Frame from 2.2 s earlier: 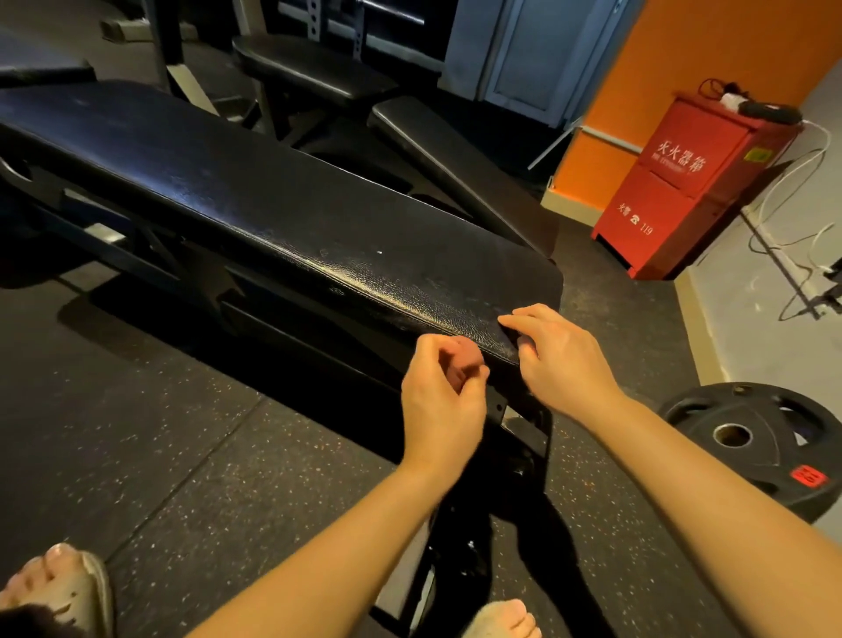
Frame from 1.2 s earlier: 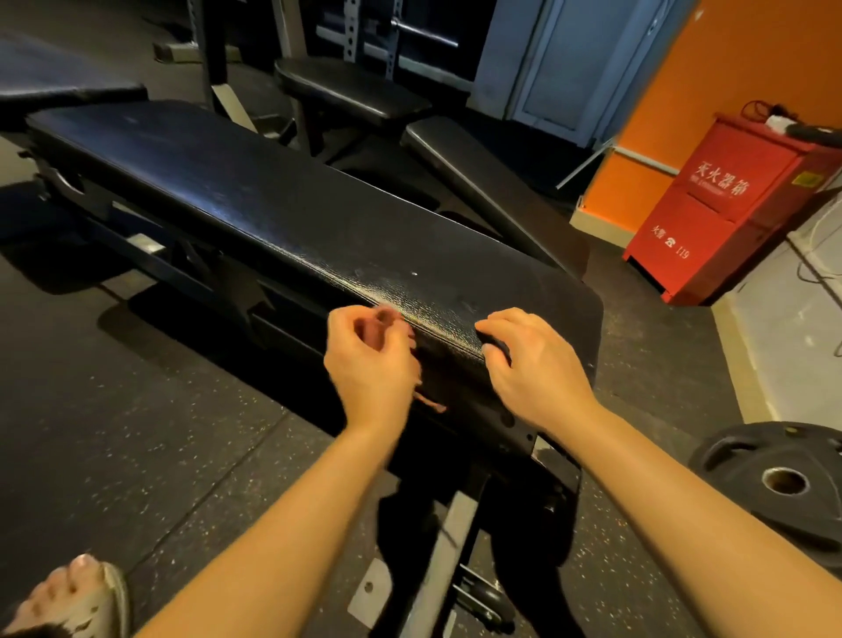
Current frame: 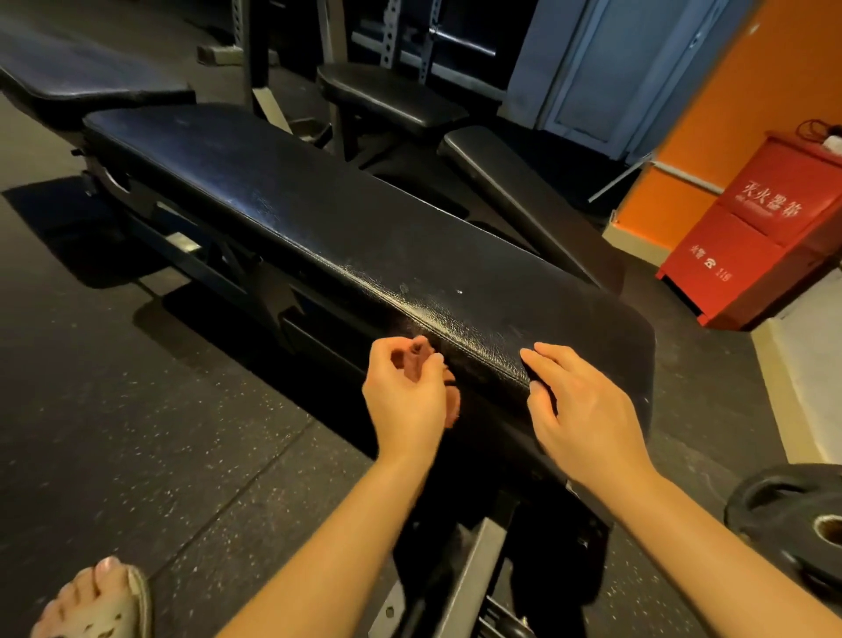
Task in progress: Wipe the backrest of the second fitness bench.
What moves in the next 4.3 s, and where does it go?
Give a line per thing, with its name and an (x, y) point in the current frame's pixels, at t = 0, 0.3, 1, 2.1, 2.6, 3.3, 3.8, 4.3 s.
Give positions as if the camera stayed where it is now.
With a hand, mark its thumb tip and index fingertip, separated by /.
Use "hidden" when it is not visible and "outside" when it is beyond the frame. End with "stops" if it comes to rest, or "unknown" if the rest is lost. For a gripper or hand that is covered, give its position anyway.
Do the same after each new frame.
small reddish cleaning cloth: (429, 371) (300, 293) (385, 310) (449, 367) (444, 364) (585, 439) (717, 442) (791, 401)
left hand: (425, 357)/(414, 345) (311, 292)/(299, 288) (409, 323)/(395, 320) (443, 374)/(436, 363) (453, 366)/(443, 353) (590, 458)/(592, 455) (719, 450)/(691, 413) (795, 348)/(767, 350)
right hand: (537, 383)/(526, 353) (536, 385)/(525, 354) (536, 379)/(522, 350) (540, 379)/(522, 348) (561, 388)/(541, 358) (665, 438)/(629, 401) (732, 442)/(704, 420) (840, 429)/(827, 357)

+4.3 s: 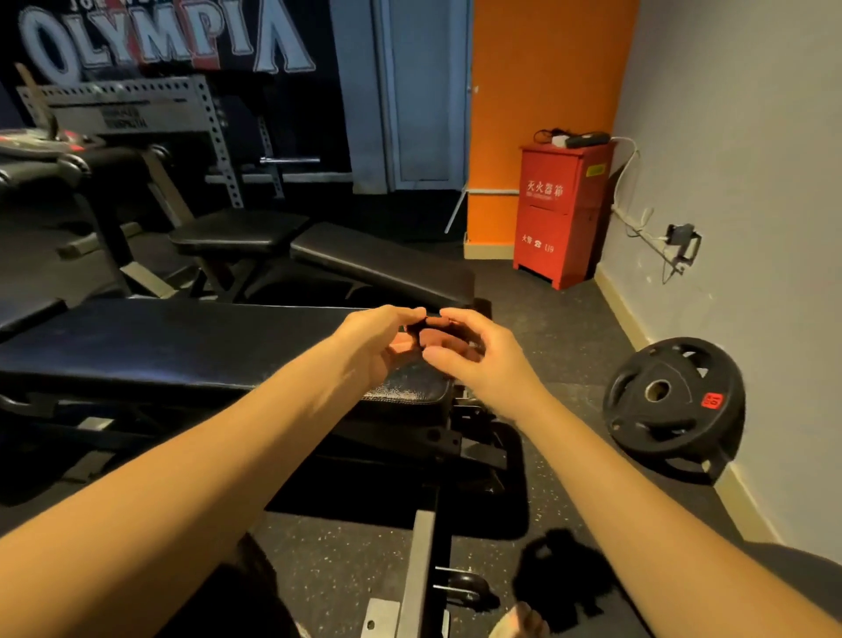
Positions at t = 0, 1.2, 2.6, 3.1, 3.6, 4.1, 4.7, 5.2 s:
small reddish cleaning cloth: (432, 342) (460, 423) (469, 404) (468, 393) (471, 337) (490, 361) (476, 381) (467, 413)
left hand: (426, 316)/(426, 321) (443, 351)/(437, 334) (443, 348)/(426, 332) (444, 347)/(427, 330) (445, 346)/(426, 330) (430, 347)/(426, 332) stops
right hand: (423, 348)/(436, 314) (463, 395)/(460, 387) (458, 397)/(456, 391) (460, 388)/(455, 379) (478, 319)/(480, 319) (494, 348)/(492, 342) (475, 371)/(478, 367) (463, 398)/(462, 395)

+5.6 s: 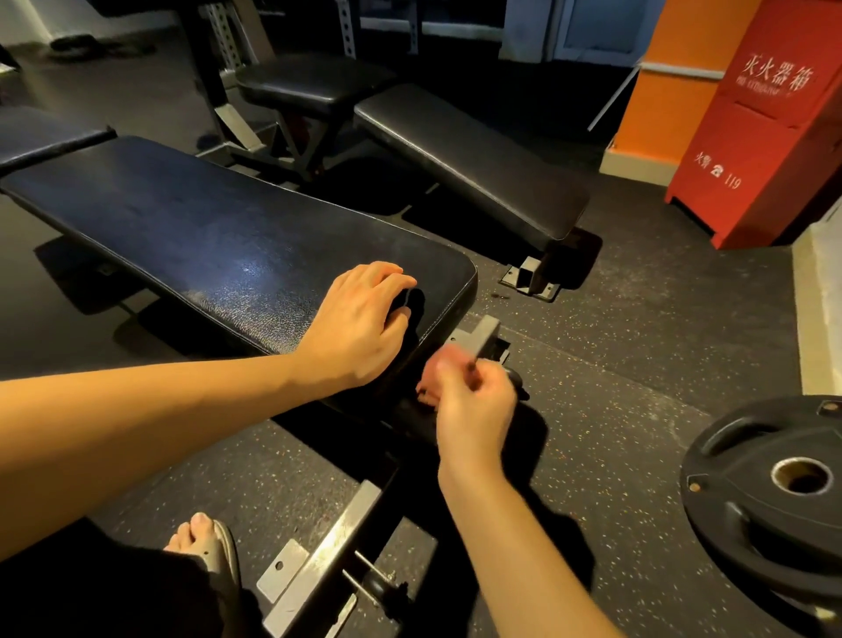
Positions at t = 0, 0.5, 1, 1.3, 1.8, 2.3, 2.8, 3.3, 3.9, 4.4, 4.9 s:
small reddish cleaning cloth: (445, 372) (473, 332) (498, 295) (489, 232) (475, 246) (444, 238) (427, 235) (411, 234) (406, 203) (373, 212) (368, 215)
left hand: (401, 308)/(407, 285) (409, 309)/(411, 287) (415, 311)/(414, 284) (409, 228)/(386, 230) (396, 212)/(349, 214) (393, 229)/(350, 222) (393, 239)/(348, 230) (394, 238)/(349, 232) (372, 224)/(336, 227) (371, 222)/(338, 223) (373, 218)/(341, 220)
right hand: (445, 362)/(449, 363) (475, 319)/(465, 324) (508, 280)/(500, 295) (490, 224)/(487, 241) (488, 252)/(470, 248) (448, 246)/(439, 241) (432, 238)/(424, 237) (416, 239)/(409, 238) (384, 204)/(387, 201) (373, 209)/(366, 216) (372, 215)/(364, 219)

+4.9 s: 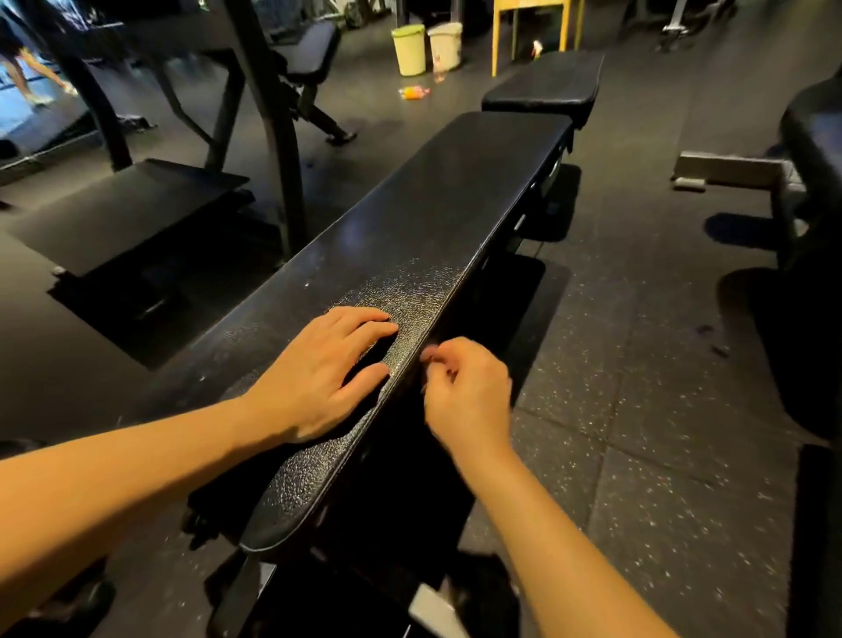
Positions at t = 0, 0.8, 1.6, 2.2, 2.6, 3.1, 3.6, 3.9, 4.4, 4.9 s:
small reddish cleaning cloth: (432, 358) (377, 479) (336, 554) (325, 574) (320, 598) (337, 514) (304, 558) (390, 433) (441, 361) (506, 265)
left hand: (386, 363)/(394, 328) (380, 356)/(388, 325) (264, 564)/(254, 473) (249, 550)/(250, 476) (250, 553)/(250, 475) (249, 550)/(253, 474) (242, 551)/(250, 481) (252, 555)/(249, 485) (266, 542)/(262, 469) (476, 280)/(457, 242)
right hand: (437, 362)/(419, 355) (367, 473)/(351, 462) (354, 491)/(340, 488) (342, 506)/(336, 498) (336, 518)/(332, 513) (355, 493)/(363, 485) (327, 517)/(314, 550) (397, 410)/(397, 408) (454, 340)/(441, 336) (511, 247)/(510, 243)

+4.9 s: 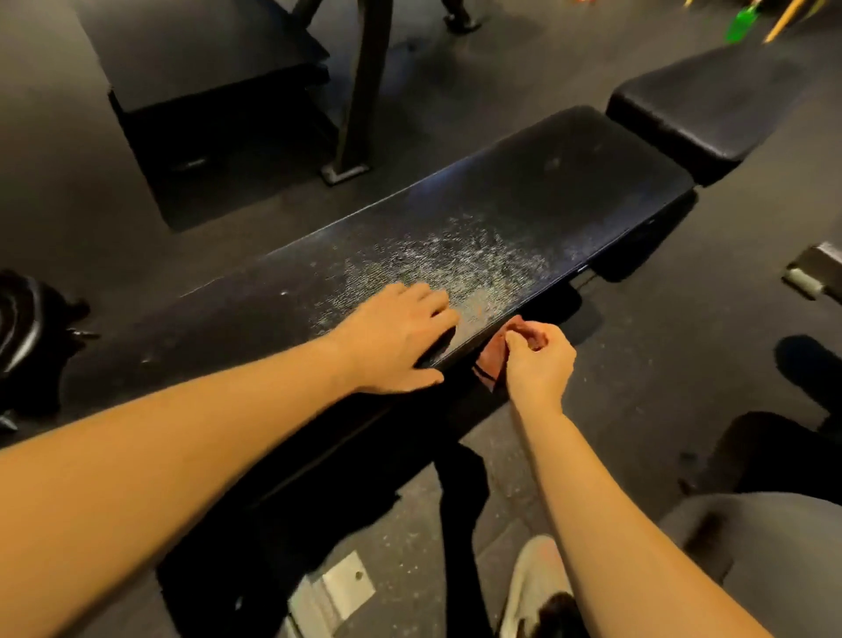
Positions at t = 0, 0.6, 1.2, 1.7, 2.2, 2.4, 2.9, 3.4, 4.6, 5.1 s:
small reddish cleaning cloth: (497, 351) (465, 384) (461, 389) (533, 317) (473, 353) (470, 364) (501, 340) (522, 331) (605, 271) (579, 287)
left hand: (445, 374)/(452, 318) (459, 346)/(461, 305) (456, 342)/(459, 306) (457, 343)/(460, 305) (452, 340)/(458, 307) (451, 339)/(459, 307) (450, 338)/(459, 307) (467, 348)/(456, 309) (559, 274)/(549, 239) (557, 275)/(550, 239)
right hand: (513, 337)/(515, 330) (483, 356)/(480, 350) (484, 348)/(482, 347) (542, 317)/(545, 318) (498, 336)/(491, 348) (496, 335)/(475, 353) (530, 315)/(513, 329) (541, 302)/(537, 316) (607, 260)/(603, 258) (576, 279)/(571, 278)

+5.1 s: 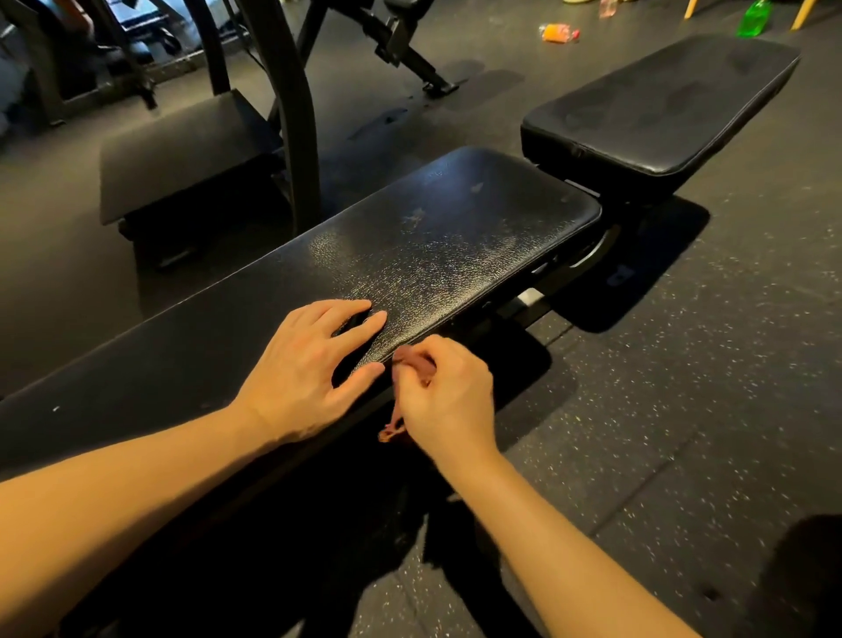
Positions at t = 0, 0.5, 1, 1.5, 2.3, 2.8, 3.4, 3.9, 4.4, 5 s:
small reddish cleaning cloth: (409, 375) (522, 300) (442, 349) (541, 276) (581, 253) (524, 286) (507, 317) (491, 305) (496, 308) (390, 360)
right hand: (401, 365)/(399, 363) (519, 302)/(513, 294) (438, 353)/(433, 347) (537, 276)/(532, 274) (583, 260)/(577, 255) (516, 289)/(514, 286) (535, 280)/(543, 282) (502, 300)/(510, 289) (507, 301)/(520, 292) (390, 367)/(415, 366)

